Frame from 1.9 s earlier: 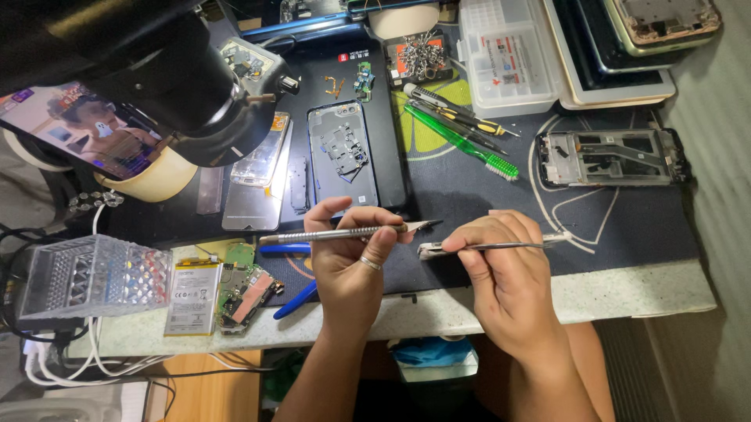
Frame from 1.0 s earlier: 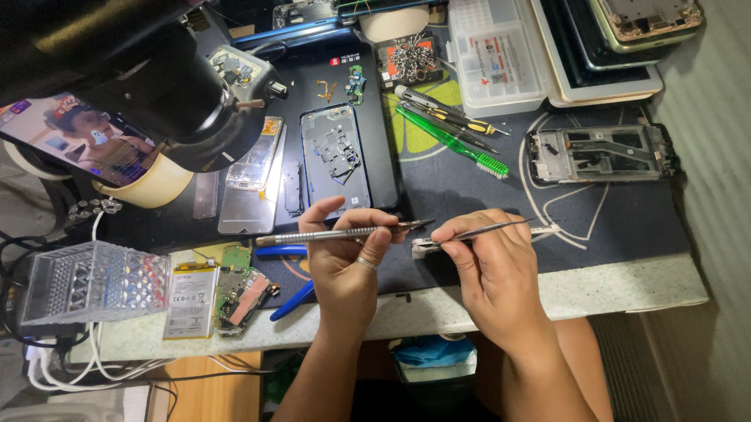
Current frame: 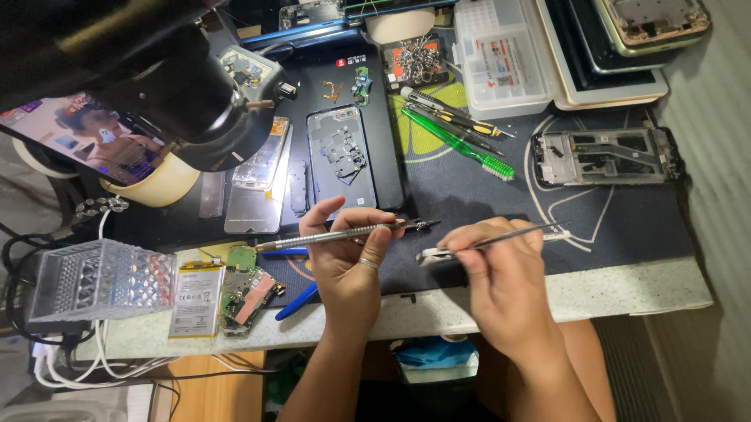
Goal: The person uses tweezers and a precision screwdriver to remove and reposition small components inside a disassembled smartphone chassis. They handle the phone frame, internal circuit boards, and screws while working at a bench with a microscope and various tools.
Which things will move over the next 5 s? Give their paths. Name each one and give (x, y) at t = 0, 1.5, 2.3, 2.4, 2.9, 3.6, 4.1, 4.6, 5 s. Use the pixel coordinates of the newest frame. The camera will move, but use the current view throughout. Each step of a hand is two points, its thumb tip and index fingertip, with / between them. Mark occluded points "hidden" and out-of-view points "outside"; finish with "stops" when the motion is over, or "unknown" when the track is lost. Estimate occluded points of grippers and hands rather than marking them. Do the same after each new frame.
silver ribbed-handle precision knife: (345, 234) (372, 238) (373, 232) (372, 233) (371, 240) (381, 231) (378, 230) (384, 261) (380, 262)
long thin metal pry tool: (500, 238) (628, 249) (633, 250) (632, 250) (637, 248) (640, 244) (639, 235) (644, 240) (641, 243)
white-edged smartphone chassis: (435, 256) (493, 225) (486, 226) (485, 226) (487, 226) (491, 227) (494, 225) (493, 226) (487, 227)
left hand: (383, 232)/(341, 201) (449, 241)/(414, 211) (455, 236)/(406, 211) (454, 237)/(406, 212) (453, 237)/(410, 219) (460, 236)/(420, 216) (452, 235)/(412, 213) (470, 255)/(422, 236) (463, 245)/(416, 234)
right hand: (462, 244)/(458, 246) (549, 241)/(548, 236) (544, 243)/(544, 233) (544, 243)/(543, 234) (550, 242)/(551, 232) (552, 239)/(552, 229) (557, 234)/(556, 228) (556, 238)/(552, 231) (551, 240)/(547, 233)

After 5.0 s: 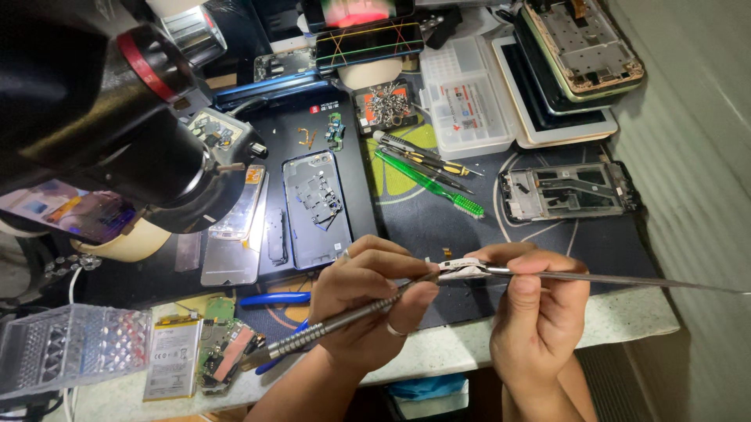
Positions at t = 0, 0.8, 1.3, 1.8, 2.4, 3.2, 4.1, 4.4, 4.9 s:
silver ribbed-handle precision knife: (358, 313) (357, 299) (363, 291) (362, 296) (363, 294) (371, 289) (379, 320) (379, 323) (378, 310)
long thin metal pry tool: (608, 279) (606, 280) (603, 280) (595, 282) (584, 274) (570, 265) (599, 236) (588, 258) (582, 265)
white-edged smartphone chassis: (462, 270) (464, 271) (469, 270) (465, 274) (463, 277) (469, 278) (492, 271) (479, 277) (472, 287)
left hand: (440, 290)/(392, 283) (442, 286)/(395, 273) (441, 299)/(400, 274) (442, 306)/(398, 279) (438, 297)/(394, 277) (444, 308)/(411, 283) (452, 325)/(408, 302) (465, 320)/(423, 296) (462, 334)/(427, 307)
right hand: (524, 278)/(521, 270) (520, 281)/(517, 272) (517, 277)/(515, 268) (511, 279)/(508, 268) (503, 280)/(497, 271) (495, 275)/(489, 267) (541, 258)/(532, 255) (517, 272)/(508, 269) (505, 281)/(497, 280)

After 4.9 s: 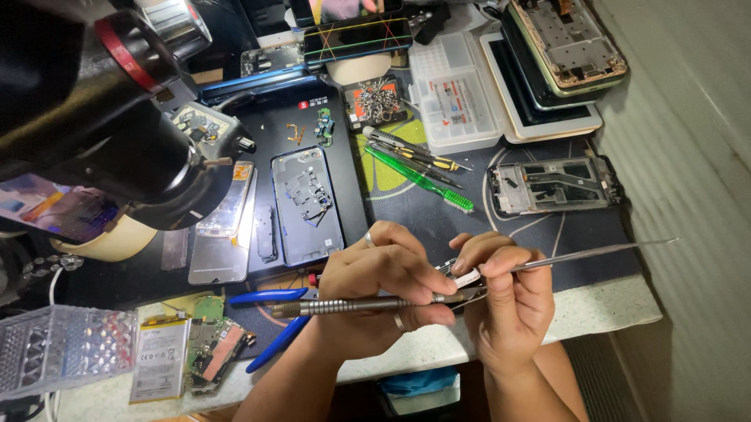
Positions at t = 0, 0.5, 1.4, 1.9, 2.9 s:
silver ribbed-handle precision knife: (370, 305) (370, 320) (366, 327) (365, 321) (377, 338)
long thin metal pry tool: (569, 257) (564, 259) (580, 268) (540, 251) (613, 304)
left hand: (454, 326)/(419, 301) (451, 343)/(413, 328) (438, 336)/(426, 335) (447, 332)/(426, 323) (459, 335)/(445, 333)
right hand: (495, 274)/(487, 274) (495, 283)/(486, 286) (524, 282)/(510, 285) (538, 269)/(526, 262) (578, 301)/(564, 300)

